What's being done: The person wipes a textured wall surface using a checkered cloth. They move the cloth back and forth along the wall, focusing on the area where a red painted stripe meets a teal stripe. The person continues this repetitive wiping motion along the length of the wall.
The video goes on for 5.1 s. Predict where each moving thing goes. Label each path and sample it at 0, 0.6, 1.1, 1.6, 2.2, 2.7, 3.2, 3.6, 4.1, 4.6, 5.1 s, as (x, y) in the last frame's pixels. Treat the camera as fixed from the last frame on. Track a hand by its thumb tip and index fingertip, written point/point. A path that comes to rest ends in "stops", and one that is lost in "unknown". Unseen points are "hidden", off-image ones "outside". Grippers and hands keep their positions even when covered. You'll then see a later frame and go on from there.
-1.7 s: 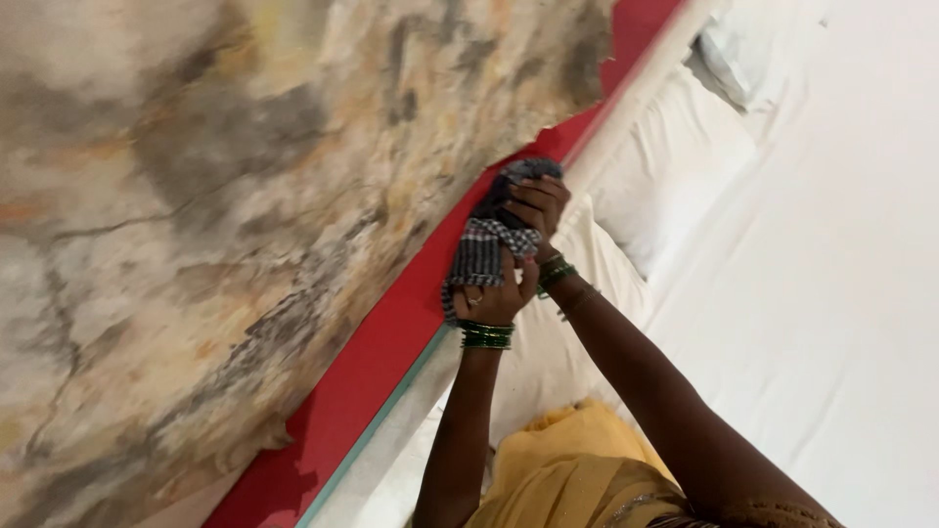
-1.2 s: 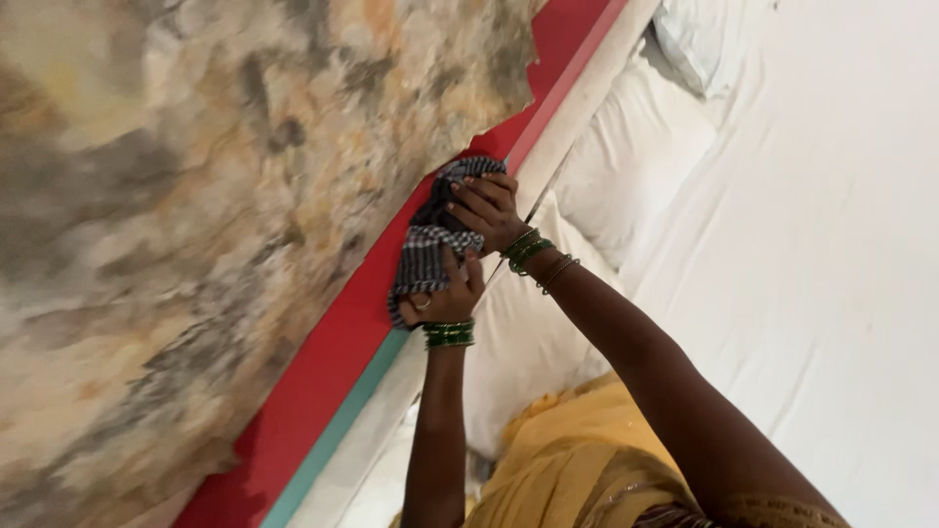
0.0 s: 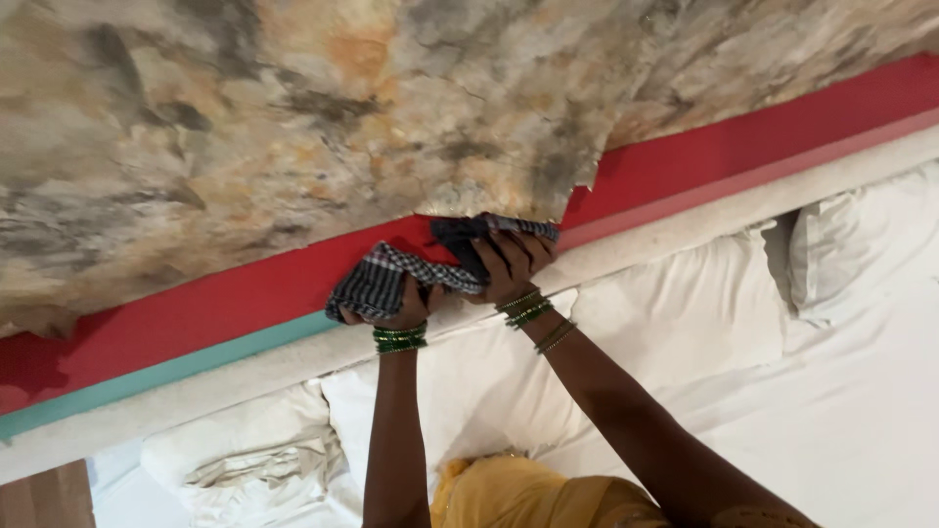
black and white checkered cloth: (433, 267) (409, 255) (506, 191) (640, 174) (589, 210) (454, 268) (573, 216) (525, 219) (454, 227) (668, 139) (623, 161)
left hand: (449, 287)/(419, 259) (432, 280)/(416, 249) (519, 213)/(499, 194) (624, 206)/(606, 183) (577, 227)/(584, 208) (460, 267)/(445, 264) (569, 233)/(570, 220) (515, 242)/(509, 223) (466, 237)/(450, 225) (647, 189)/(647, 149) (615, 206)/(608, 179)
right hand: (453, 288)/(476, 239) (429, 265)/(448, 231) (538, 215)/(547, 173) (700, 191)/(714, 134) (588, 215)/(609, 198) (458, 277)/(483, 253) (580, 220)/(624, 209) (535, 223)/(579, 204) (460, 244)/(478, 203) (693, 148)/(719, 108) (656, 174)/(664, 139)

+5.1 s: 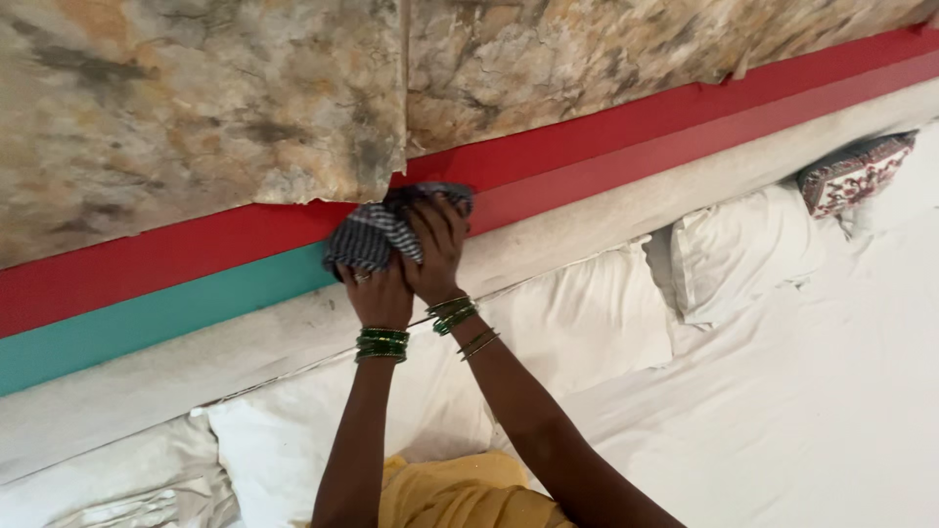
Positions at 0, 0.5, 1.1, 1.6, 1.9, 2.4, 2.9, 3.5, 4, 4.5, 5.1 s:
black and white checkered cloth: (390, 224) (438, 176) (546, 174) (529, 186) (524, 176) (390, 221) (512, 228) (402, 299) (493, 283) (568, 227) (438, 264)
left hand: (403, 264)/(393, 240) (460, 218)/(444, 187) (540, 202)/(525, 179) (527, 218)/(511, 191) (498, 214)/(508, 181) (347, 252)/(373, 212) (482, 264)/(513, 227) (403, 324)/(408, 290) (482, 315)/(485, 275) (562, 258)/(566, 219) (437, 298)/(422, 266)
right hand: (402, 238)/(408, 206) (457, 188)/(464, 145) (574, 182)/(585, 138) (553, 195)/(570, 151) (543, 183)/(566, 145) (418, 230)/(477, 215) (519, 223)/(581, 230) (417, 319)/(444, 300) (516, 296)/(551, 274) (578, 244)/(602, 217) (452, 290)/(464, 253)

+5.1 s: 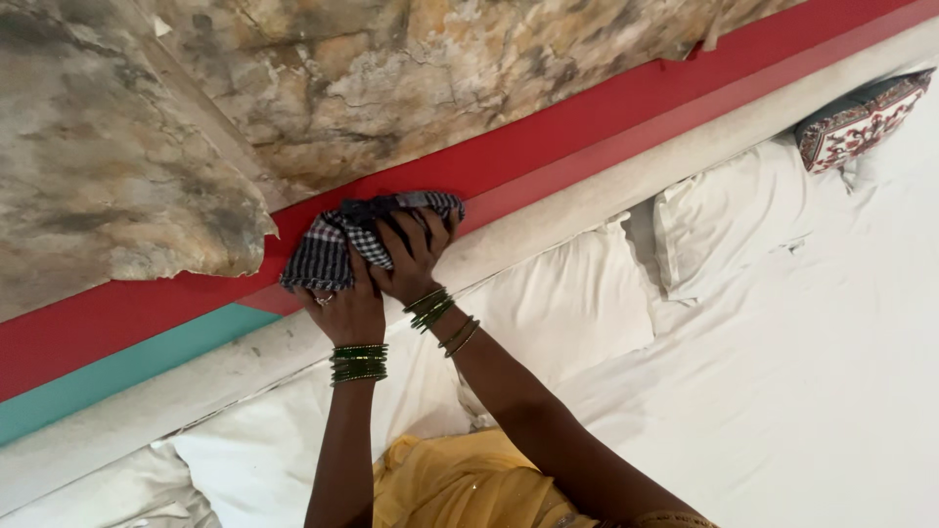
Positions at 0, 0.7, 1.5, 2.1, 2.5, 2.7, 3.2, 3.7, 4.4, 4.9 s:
black and white checkered cloth: (359, 235) (516, 179) (400, 237) (578, 152) (579, 145) (489, 198) (493, 195) (598, 131) (423, 254) (508, 219)
left hand: (369, 270)/(348, 238) (510, 226)/(510, 189) (410, 280)/(387, 252) (571, 203)/(576, 166) (569, 201)/(576, 161) (483, 236)/(483, 211) (500, 236)/(492, 206) (590, 181)/(600, 138) (424, 281)/(413, 248) (518, 248)/(510, 213)
right hand: (370, 259)/(381, 221) (528, 182)/(540, 158) (427, 251)/(426, 208) (616, 156)/(608, 124) (618, 149)/(613, 119) (520, 209)/(519, 171) (528, 198)/(524, 167) (633, 133)/(630, 105) (440, 274)/(448, 238) (520, 225)/(539, 208)

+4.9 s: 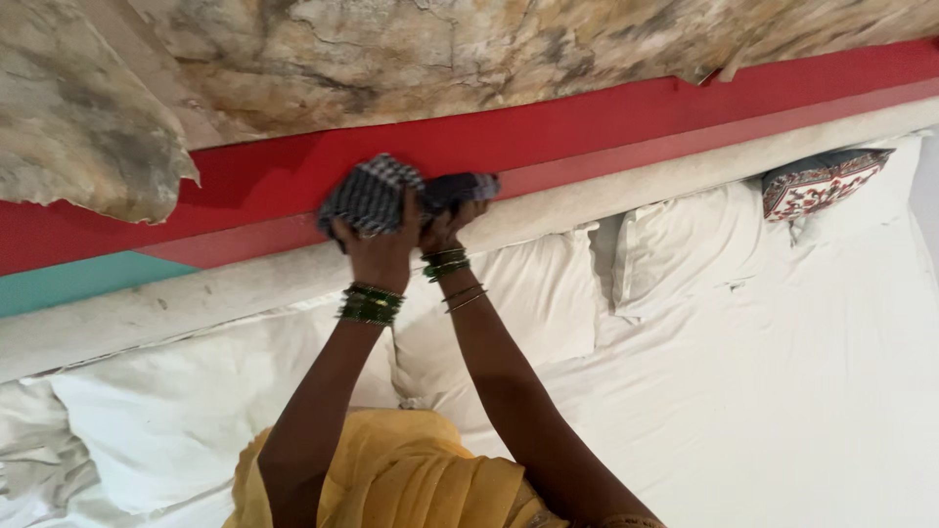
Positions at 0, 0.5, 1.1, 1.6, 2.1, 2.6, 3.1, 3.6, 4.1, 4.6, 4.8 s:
black and white checkered cloth: (402, 195) (440, 153) (324, 166) (454, 144) (321, 149) (383, 124) (427, 171) (478, 190) (474, 197) (439, 202) (431, 205)
left hand: (408, 230)/(407, 189) (427, 201)/(445, 165) (341, 206)/(323, 166) (465, 193)/(470, 147) (360, 217)/(315, 158) (408, 199)/(378, 131) (441, 218)/(435, 192) (495, 226)/(472, 200) (458, 203)/(455, 178) (434, 238)/(437, 202) (442, 233)/(422, 196)
right hand: (414, 205)/(438, 192) (446, 168)/(475, 150) (341, 195)/(350, 156) (472, 175)/(487, 138) (322, 157)/(340, 118) (407, 130)/(422, 92) (452, 163)/(468, 125) (500, 185)/(509, 145) (486, 215)/(499, 169) (444, 229)/(462, 180) (445, 231)/(461, 182)

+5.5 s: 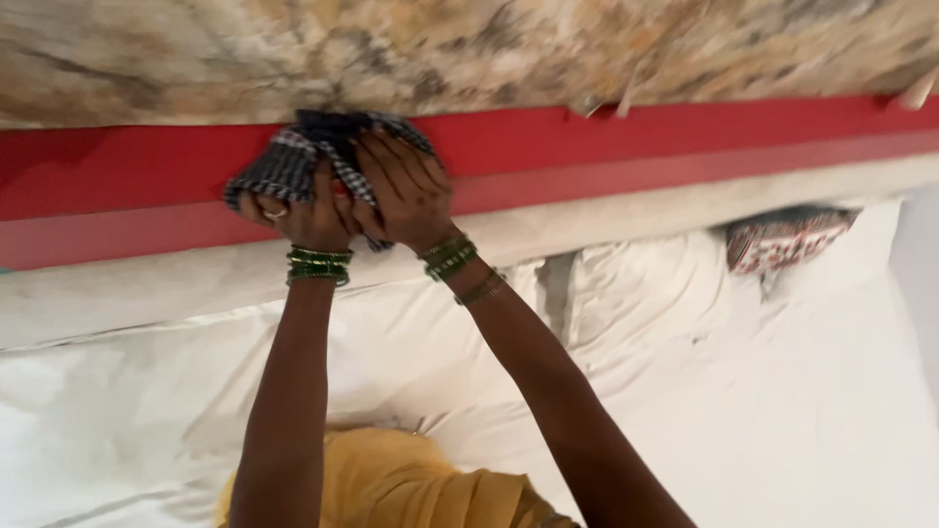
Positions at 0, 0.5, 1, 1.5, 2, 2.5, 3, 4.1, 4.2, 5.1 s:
black and white checkered cloth: (329, 161) (485, 169) (487, 142) (299, 131) (290, 111) (370, 136) (524, 147) (445, 224) (456, 220) (328, 249)
left hand: (357, 188)/(329, 154) (491, 197)/(481, 171) (490, 176)/(483, 146) (301, 162)/(287, 128) (295, 152)/(284, 121) (375, 160)/(362, 136) (514, 179)/(508, 138) (431, 239)/(438, 220) (436, 238)/(442, 221) (371, 260)/(358, 237)
right hand: (355, 186)/(362, 142) (516, 189)/(517, 144) (508, 155)/(521, 121) (314, 143)/(340, 115) (295, 128)/(316, 100) (390, 163)/(399, 123) (550, 147)/(566, 122) (453, 217)/(502, 203) (471, 214)/(520, 210) (332, 270)/(331, 251)

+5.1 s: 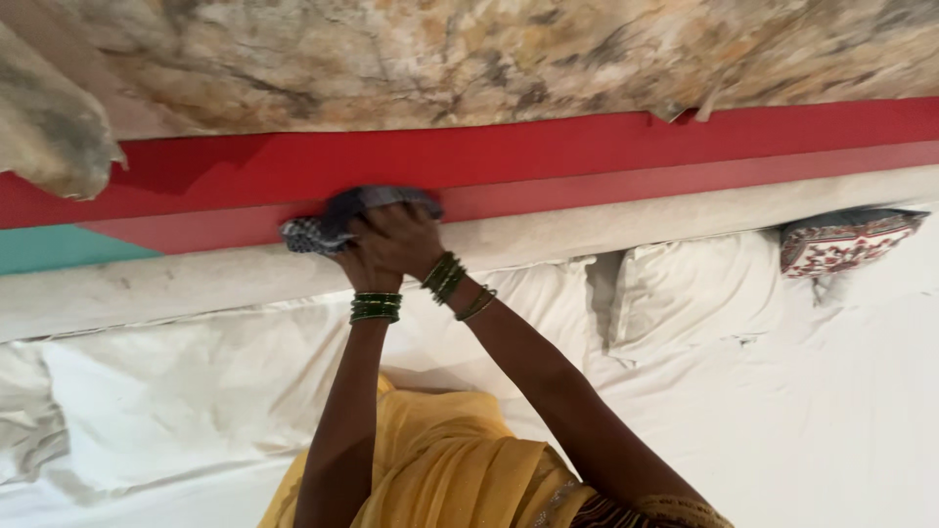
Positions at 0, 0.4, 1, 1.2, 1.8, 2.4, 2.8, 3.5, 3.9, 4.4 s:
black and white checkered cloth: (352, 219) (549, 187) (434, 238) (406, 273) (390, 302) (380, 282) (357, 325) (358, 316) (362, 329) (361, 313)
left hand: (393, 232)/(380, 208) (521, 211)/(527, 189) (409, 270)/(411, 246) (385, 299)/(389, 280) (381, 336)/(376, 306) (363, 307)/(366, 285) (371, 352)/(357, 322) (360, 318)/(348, 305) (373, 337)/(358, 322) (370, 319)/(367, 306)
right hand: (356, 239)/(355, 220) (570, 191)/(618, 169) (424, 241)/(481, 227) (406, 281)/(436, 255) (394, 309)/(426, 289) (380, 289)/(417, 274) (372, 332)/(383, 312) (346, 333)/(368, 305) (366, 338)/(384, 320) (371, 311)/(383, 303)

